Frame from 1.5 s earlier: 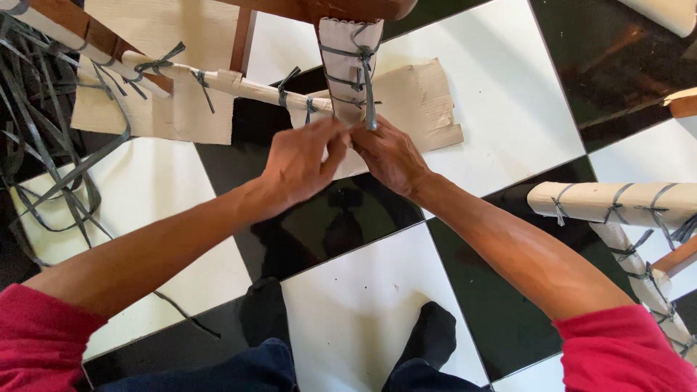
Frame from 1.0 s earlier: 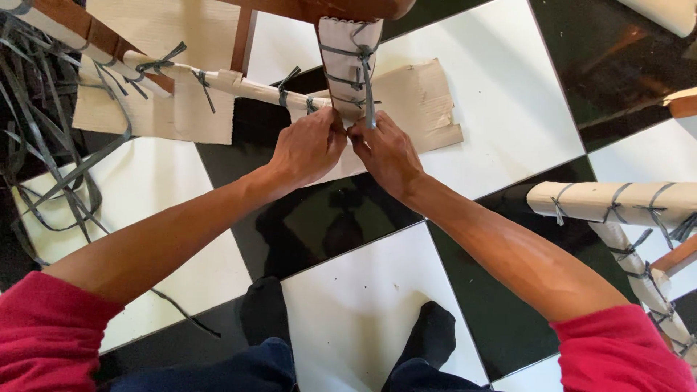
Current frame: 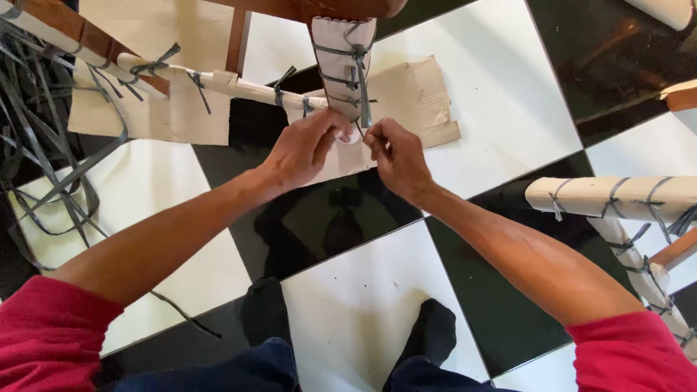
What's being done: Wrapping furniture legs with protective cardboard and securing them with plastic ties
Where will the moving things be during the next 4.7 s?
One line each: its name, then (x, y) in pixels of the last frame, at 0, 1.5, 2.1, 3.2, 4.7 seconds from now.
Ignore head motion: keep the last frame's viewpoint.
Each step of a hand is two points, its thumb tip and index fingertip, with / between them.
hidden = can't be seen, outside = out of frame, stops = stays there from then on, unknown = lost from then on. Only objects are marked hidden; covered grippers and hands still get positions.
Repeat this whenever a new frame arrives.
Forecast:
left hand: (341, 127)/(344, 129) (353, 122)/(361, 130) (352, 129)/(359, 136) (350, 131)/(356, 131) (353, 127)/(347, 128)
right hand: (365, 134)/(367, 142) (366, 126)/(360, 132) (359, 140)/(354, 144) (363, 128)/(357, 127) (372, 118)/(363, 129)

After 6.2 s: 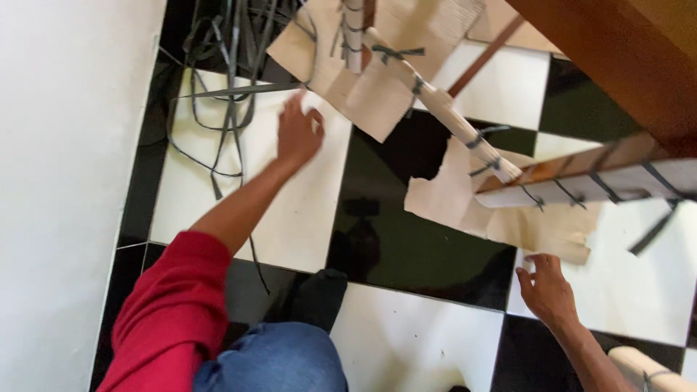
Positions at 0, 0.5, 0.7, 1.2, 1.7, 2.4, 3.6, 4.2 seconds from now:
bunch of gray plastic straps: (227, 71) (227, 54) (224, 54) (212, 89) (231, 44) (250, 60) stops
left hand: (318, 127)/(316, 126) (241, 120)/(237, 117) (237, 150)/(232, 139) (186, 208)/(181, 207) (272, 54)/(263, 49) (292, 86)/(286, 87) (455, 226)/(448, 225) (458, 168)/(443, 176)
right hand: (522, 273)/(528, 262) (512, 262)/(519, 251) (511, 262)/(515, 255) (518, 268)/(519, 262) (516, 271)/(520, 267) (517, 254)/(520, 255) (570, 318)/(556, 300) (580, 250)/(567, 251)

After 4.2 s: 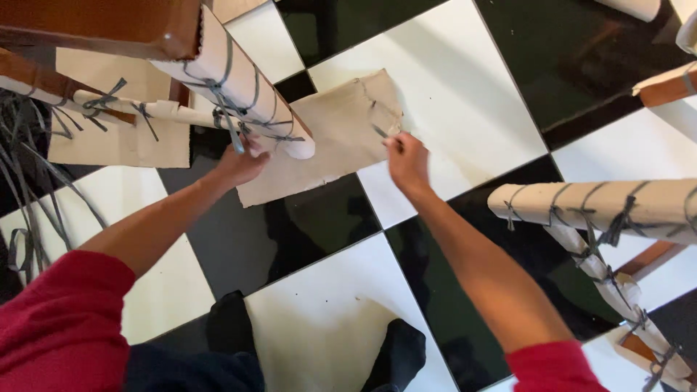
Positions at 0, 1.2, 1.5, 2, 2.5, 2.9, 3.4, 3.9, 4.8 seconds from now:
gray plastic tie: (376, 118) (306, 125) (309, 139) (300, 173) (268, 167) (274, 174) (286, 165) (296, 155) (290, 150)
left hand: (258, 144)/(253, 158) (274, 147)/(267, 154) (260, 161)/(259, 167) (267, 181)/(266, 184) (278, 183)/(273, 188) (269, 159)/(262, 166) (285, 163)/(288, 177) (257, 159)/(257, 159) (269, 161)/(262, 160)
right hand: (385, 142)/(384, 148) (307, 118)/(310, 124) (322, 151)/(308, 147) (303, 164)/(301, 163) (278, 168)/(276, 165) (277, 175)/(279, 177) (286, 171)/(286, 175) (324, 154)/(321, 163) (299, 150)/(303, 151)

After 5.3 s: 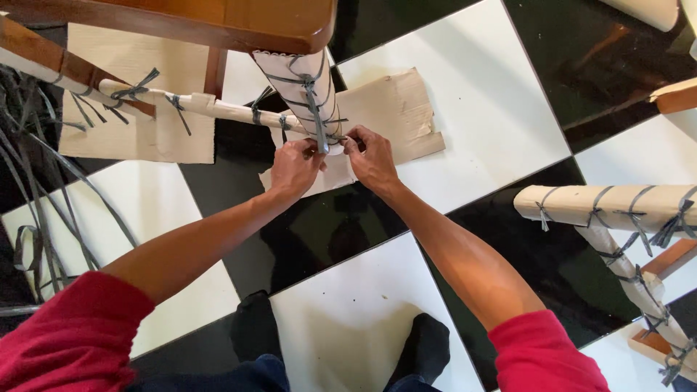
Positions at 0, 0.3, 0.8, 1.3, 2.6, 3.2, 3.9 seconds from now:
gray plastic tie: (334, 145) (334, 143) (337, 153) (328, 161) (326, 147) (328, 148) (335, 143)
left hand: (323, 153)/(322, 155) (328, 150)/(324, 162) (333, 149)/(328, 156) (334, 150)/(328, 155) (317, 153)/(317, 156) (325, 157)/(317, 158) (309, 166)/(304, 160)
right hand: (345, 140)/(342, 144) (345, 142)/(342, 146) (333, 162)/(326, 167) (336, 159)/(334, 151) (329, 154)/(328, 153) (330, 144)/(329, 156) (359, 133)/(360, 137)

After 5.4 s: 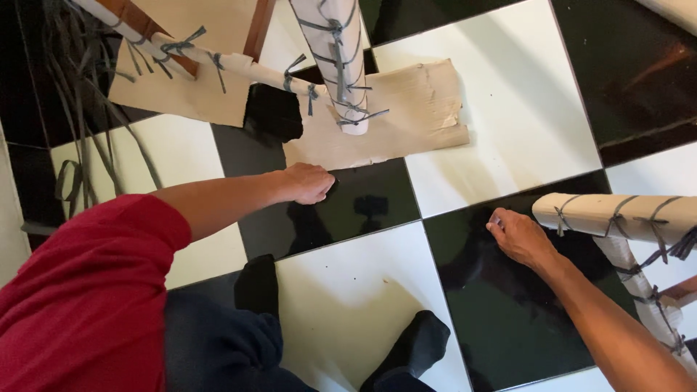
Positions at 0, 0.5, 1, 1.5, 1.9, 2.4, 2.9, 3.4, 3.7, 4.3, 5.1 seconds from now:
folded cardboard sheet: (675, 13) (675, 13) (675, 13) (675, 13) (675, 13) (675, 13) (675, 13) (675, 13) (675, 13) outside outside
left hand: (321, 195)/(317, 192) (322, 197)/(318, 193) (322, 198)/(317, 194) (388, 173)/(391, 156) (457, 95)/(414, 64) (468, 134)/(430, 70) (466, 142)/(422, 81) (459, 147)/(420, 83) (464, 146)/(422, 82) (465, 139)/(426, 76) (314, 305)/(324, 308)
right hand: (492, 226)/(495, 227) (487, 227)/(492, 228) (486, 226)/(493, 227) (482, 171)/(488, 160) (495, 61)/(508, 52) (535, 46)/(544, 36) outside outside outside (541, 8)/(530, 22) outside

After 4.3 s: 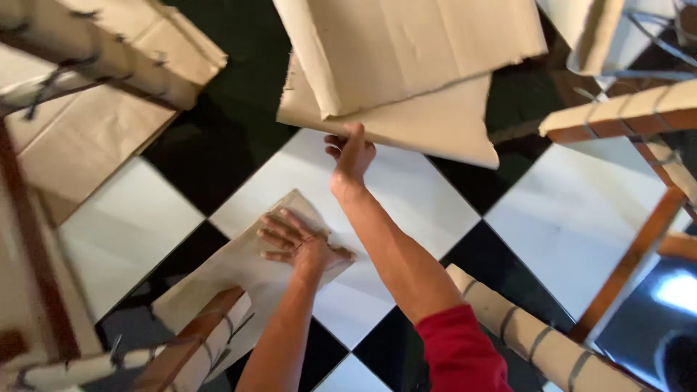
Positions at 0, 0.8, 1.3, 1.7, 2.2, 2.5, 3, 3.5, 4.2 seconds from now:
folded cardboard sheet: (408, 118) outside (333, 295) (323, 276) hidden hidden hidden hidden hidden
left hand: (351, 249)/(281, 209) outside outside outside unknown
right hand: (351, 119)/(349, 130) outside outside (379, 352)/(380, 335) unknown

